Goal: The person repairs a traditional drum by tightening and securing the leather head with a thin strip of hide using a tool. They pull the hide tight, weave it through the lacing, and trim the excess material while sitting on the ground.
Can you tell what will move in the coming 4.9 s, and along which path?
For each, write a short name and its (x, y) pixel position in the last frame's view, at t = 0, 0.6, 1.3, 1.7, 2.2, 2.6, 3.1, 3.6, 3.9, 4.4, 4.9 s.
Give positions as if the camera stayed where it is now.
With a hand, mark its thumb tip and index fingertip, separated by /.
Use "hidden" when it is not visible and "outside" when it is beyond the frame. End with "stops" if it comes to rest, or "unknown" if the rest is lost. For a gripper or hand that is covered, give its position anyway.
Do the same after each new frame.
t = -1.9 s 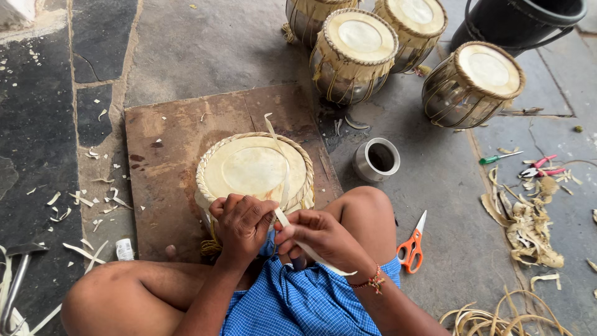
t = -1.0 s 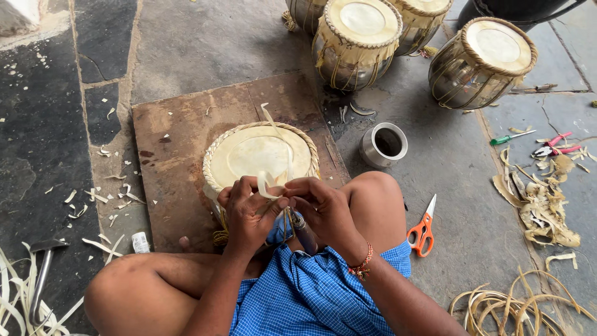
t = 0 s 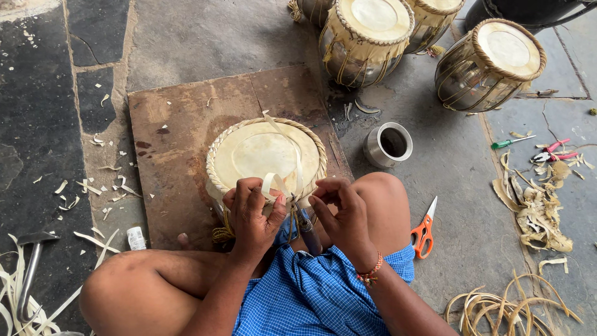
drum with cream hide head and braided rim: (266, 172) (266, 164) (265, 168) (272, 162) (268, 155) (273, 162) (270, 163) (265, 155) (261, 150) (267, 157) (261, 159)
awl with dark wooden handle: (308, 233) (303, 222) (314, 289) (304, 258) (304, 258) (304, 258) (337, 221) (319, 191) (316, 186) (312, 184) (290, 187)
thin cream hide strip: (270, 184) (272, 184) (262, 136) (289, 165) (307, 194) (298, 204) (311, 252) stops
left hand: (286, 198)/(271, 192) (293, 193)/(284, 188) (261, 142)/(261, 137) (290, 178)/(282, 162) (288, 169)/(281, 153) (282, 168)/(280, 141) (287, 166)/(265, 144) (289, 154)/(263, 137) (289, 149)/(261, 134) (289, 149)/(261, 139) (276, 145)/(264, 146)
right hand: (311, 199)/(318, 184) (299, 240)/(307, 213) (321, 290)/(305, 271) (299, 195)/(305, 187) (329, 228)/(340, 226) (314, 246)/(314, 234) (344, 244)/(331, 224) (322, 207)/(318, 174) (322, 203)/(316, 169) (313, 195)/(312, 167) (293, 208)/(295, 172)

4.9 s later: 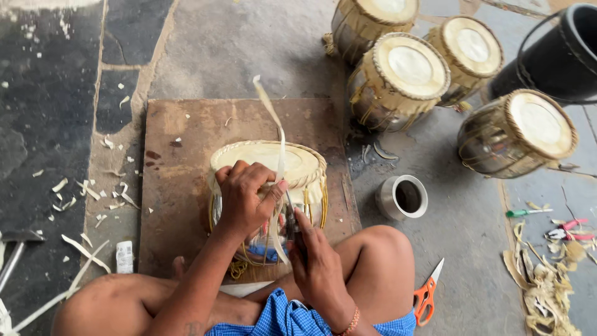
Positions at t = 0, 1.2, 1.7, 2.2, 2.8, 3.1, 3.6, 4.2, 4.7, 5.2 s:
drum with cream hide head and braided rim: (269, 196) (277, 227) (275, 220) (274, 217) (277, 213) (277, 211) (279, 210) (276, 209) (273, 222) (282, 207)
awl with dark wooden handle: (292, 227) (296, 288) (296, 288) (296, 288) (296, 288) (296, 288) (296, 288) (304, 282) outside (301, 312)
thin cream hide strip: (278, 124) (293, 237) (293, 233) (291, 233) (295, 240) (292, 237) (285, 245) (305, 213) (301, 246) (307, 238)
left hand: (287, 185)/(275, 183) (289, 244)/(283, 237) (293, 252)/(289, 245) (294, 251)/(288, 248) (295, 254)/(286, 255) (295, 249)/(285, 254) (296, 254)/(290, 245) (297, 212)/(296, 205) (282, 202)/(279, 194) (302, 238)/(297, 218)
right hand: (292, 252)/(300, 216) (309, 252)/(305, 238) (307, 253)/(306, 222) (309, 245)/(303, 231) (302, 249)/(300, 230) (301, 251)/(301, 227) (305, 247)/(303, 222) (293, 277)/(283, 251) outside (306, 246)/(315, 243)

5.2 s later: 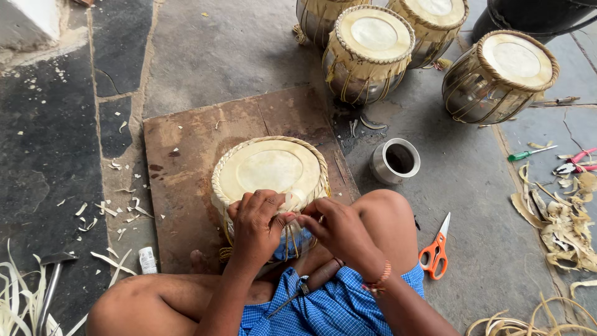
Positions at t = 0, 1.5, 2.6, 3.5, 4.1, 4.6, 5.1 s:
drum with cream hide head and braided rim: (270, 189) (271, 187) (258, 177) (267, 180) (272, 182) (262, 183) (267, 177)
awl with dark wooden handle: (310, 284) (310, 284) (310, 297) (431, 151) (317, 154) (273, 156) (260, 182)
thin cream hide strip: hidden hidden (304, 241) (296, 260) stops
thin cream hide strip: (289, 207) (298, 210) (302, 248) stops
left hand: (294, 213)/(285, 196) (275, 182)/(277, 163) (275, 210)/(276, 203) (284, 223)/(278, 212) (271, 204)/(270, 194) (257, 193)/(251, 174) (252, 197)/(249, 181)
right hand: (298, 219)/(307, 215) (315, 216)/(312, 226) (325, 301)/(315, 278) (424, 156)/(443, 140) (324, 114)/(325, 109) (263, 99)/(256, 107) (235, 140)/(239, 155)

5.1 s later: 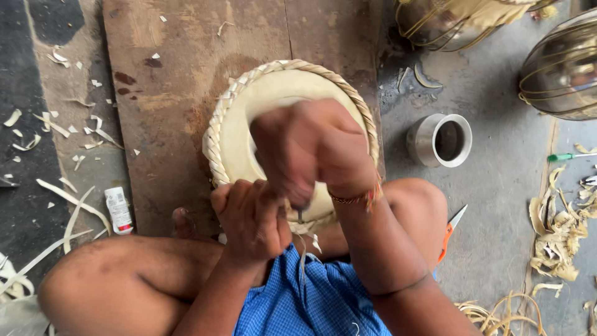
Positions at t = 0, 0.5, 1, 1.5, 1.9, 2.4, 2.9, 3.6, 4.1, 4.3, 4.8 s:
drum with cream hide head and braided rim: (291, 147) (288, 169) (288, 169) (288, 169) (288, 169) (288, 169) (288, 169) (288, 169) (288, 169) (288, 169) (285, 176)
awl with dark wooden handle: (298, 187) (296, 186) (293, 171) (293, 171) (293, 171) (293, 171) (293, 171) (288, 178) (293, 196) (297, 199) (351, 166)
thin cream hide strip: (302, 261) (302, 261) (288, 264) (280, 279) (280, 292) (283, 305) (283, 299) (292, 329) outside outside outside
left hand: (279, 198)/(282, 176) (273, 227)/(278, 209) (285, 258)/(276, 256) (278, 259)/(275, 259) (270, 253)/(286, 249) (291, 267)/(294, 249) (284, 252)/(284, 250) (278, 248)/(277, 242) (283, 250)/(285, 245) (280, 246)/(268, 245) (283, 250)/(310, 245)
right hand: (296, 139)/(294, 164) (301, 158)/(288, 163) (293, 278)/(296, 266) (296, 283)/(291, 276) (304, 288)/(301, 282) (299, 280)/(294, 262) (317, 252)/(323, 234) (272, 173)/(280, 148) (277, 177)/(282, 148) (290, 178)/(292, 144) (364, 116)/(403, 49)

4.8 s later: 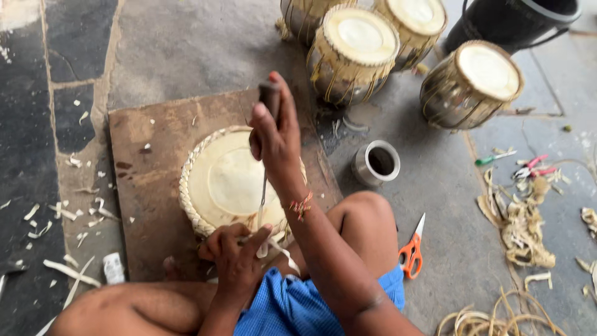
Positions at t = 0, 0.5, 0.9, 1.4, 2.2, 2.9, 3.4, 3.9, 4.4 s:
drum with cream hide head and braided rim: (242, 189) (245, 189) (252, 175) (251, 176) (245, 178) (242, 167) (252, 176) (253, 173) (250, 171)
awl with dark wooden handle: (266, 145) (298, 170) (283, 299) (269, 251) (269, 251) (266, 241) (424, 161) (398, 149) (307, 124)
thin cream hide strip: (264, 245) (245, 213) (245, 213) (275, 176) (285, 184) (287, 189) stops
left hand: (253, 244)/(269, 228) (253, 239)/(269, 227) (263, 215)/(259, 198) (267, 221)/(260, 201) (266, 203)/(256, 191) (258, 197)/(246, 187) (262, 218)/(257, 205) (267, 225)/(268, 209) (275, 223)/(267, 208)
right hand: (258, 110)/(273, 76) (308, 189)/(295, 151) (287, 271)/(277, 259) (282, 168)/(287, 167) (262, 182)/(265, 180) (272, 267)/(270, 244) (409, 172)/(432, 145) (392, 152)/(405, 137) (350, 105)/(342, 100)

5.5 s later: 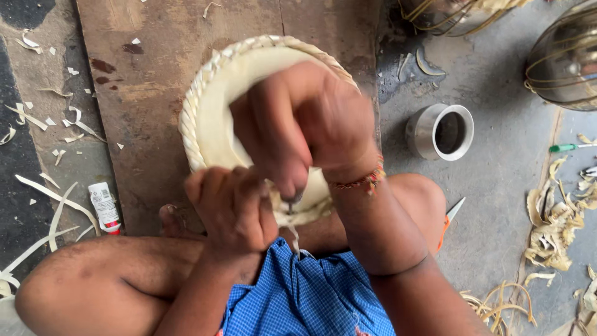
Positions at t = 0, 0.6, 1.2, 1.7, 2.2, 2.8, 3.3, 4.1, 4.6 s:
drum with cream hide head and braided rim: (272, 130) (280, 146) (271, 158) (271, 158) (271, 158) (271, 158) (271, 158) (271, 158) (275, 149)
awl with dark wooden handle: (291, 182) (271, 223) (271, 223) (271, 223) (271, 231) (270, 240) (258, 174) (255, 164) (277, 154)
thin cream hide strip: (295, 241) (295, 241) (260, 272) (245, 278) (251, 276) (255, 264) (258, 255) (266, 257) hidden
left hand: (261, 189)/(262, 168) (267, 219)/(263, 201) (252, 273)/(255, 269) (256, 282)/(252, 260) (249, 272)/(252, 260) (238, 258)/(241, 257) (253, 244)/(253, 238) (267, 244)/(268, 239) (250, 250)/(272, 232)
right hand: (289, 95)/(285, 139) (356, 241)/(347, 236) (273, 294)/(262, 291) (264, 291)/(257, 277) (279, 276)/(271, 261) (265, 310)/(261, 299) (250, 169)/(258, 154) (253, 163)/(258, 154) (258, 163)/(281, 140)

